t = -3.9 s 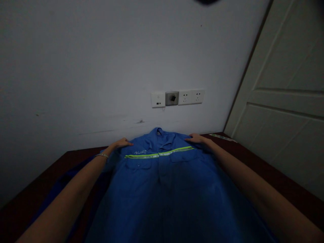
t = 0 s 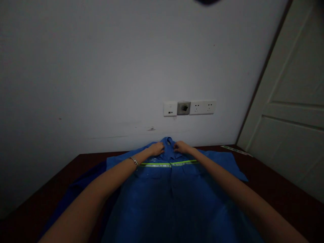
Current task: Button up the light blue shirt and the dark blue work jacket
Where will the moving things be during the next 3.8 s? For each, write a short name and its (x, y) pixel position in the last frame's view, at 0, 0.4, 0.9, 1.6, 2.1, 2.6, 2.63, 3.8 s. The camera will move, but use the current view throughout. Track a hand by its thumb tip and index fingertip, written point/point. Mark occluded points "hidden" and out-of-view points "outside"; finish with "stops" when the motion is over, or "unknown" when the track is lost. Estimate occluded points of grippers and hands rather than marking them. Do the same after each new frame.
light blue short-sleeved shirt: (173, 196) (172, 196) (171, 194) stops
left hand: (164, 152)/(164, 151) (160, 152)/(161, 154) (159, 136)/(158, 135) (159, 144)/(159, 146) (158, 140)/(162, 137) (163, 135)/(164, 134) (163, 134)/(164, 133) (158, 139)/(157, 142)
right hand: (175, 152)/(174, 152) (178, 157)/(177, 155) (179, 134)/(179, 135) (183, 147)/(182, 142) (178, 136)/(177, 138) (179, 135)/(178, 135) (179, 135)/(178, 135) (194, 150)/(197, 150)

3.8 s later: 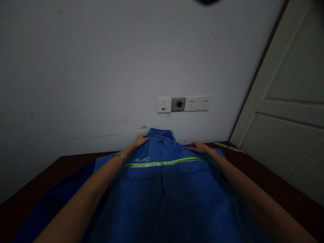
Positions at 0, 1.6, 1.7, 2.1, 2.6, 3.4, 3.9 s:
light blue short-sleeved shirt: (164, 193) (165, 195) (165, 195) (165, 197) (166, 202) (166, 198) (163, 201)
right hand: (188, 148)/(191, 149) (211, 145)/(209, 144) (201, 144)/(198, 142) (130, 187)/(129, 172) (97, 185)/(95, 184) (105, 214)/(102, 200) (165, 210)/(161, 189)

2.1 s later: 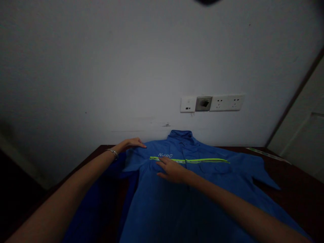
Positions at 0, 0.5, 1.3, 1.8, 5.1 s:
light blue short-sleeved shirt: (188, 192) (190, 195) (188, 193) (186, 195) (205, 211)
left hand: (145, 148)/(141, 149) (136, 147)/(132, 147) (159, 143)/(157, 145) (164, 140)/(162, 140) (256, 168)/(249, 167)
right hand: (158, 175)/(156, 163) (131, 169)/(129, 168) (141, 192)/(137, 180) (191, 201)/(185, 182) outside

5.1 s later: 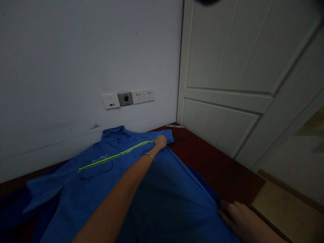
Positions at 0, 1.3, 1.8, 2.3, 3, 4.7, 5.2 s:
light blue short-sleeved shirt: (134, 188) (133, 201) (132, 193) (130, 196) (133, 195) (139, 186) (135, 187)
left hand: (165, 140)/(164, 140) (125, 162)/(125, 166) (122, 155)/(121, 161) (121, 151)/(121, 155) (119, 153)/(120, 155) (37, 200)/(34, 207) (42, 177)/(41, 178)
right hand: (220, 211)/(221, 215) outside outside (175, 158)/(180, 157) (171, 154)/(175, 152) unknown

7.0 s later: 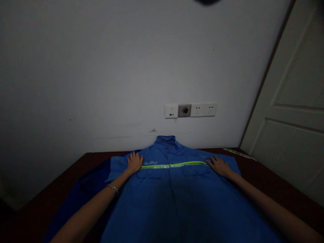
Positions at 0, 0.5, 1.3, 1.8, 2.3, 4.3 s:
left hand: (142, 157)/(139, 155) (126, 165)/(125, 160) (148, 148)/(147, 149) (146, 146)/(143, 150) (128, 153)/(125, 155) (110, 164)/(109, 164)

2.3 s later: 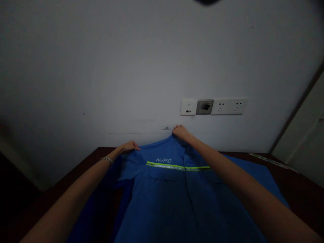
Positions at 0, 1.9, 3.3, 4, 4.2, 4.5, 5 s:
left hand: (140, 150)/(136, 152) (121, 160)/(120, 160) (278, 197)/(279, 198) (238, 168)/(239, 161) (227, 165)/(225, 157) (227, 164)/(222, 164) (229, 167)/(222, 171)
right hand: (176, 133)/(175, 134) (119, 193)/(118, 193) unknown

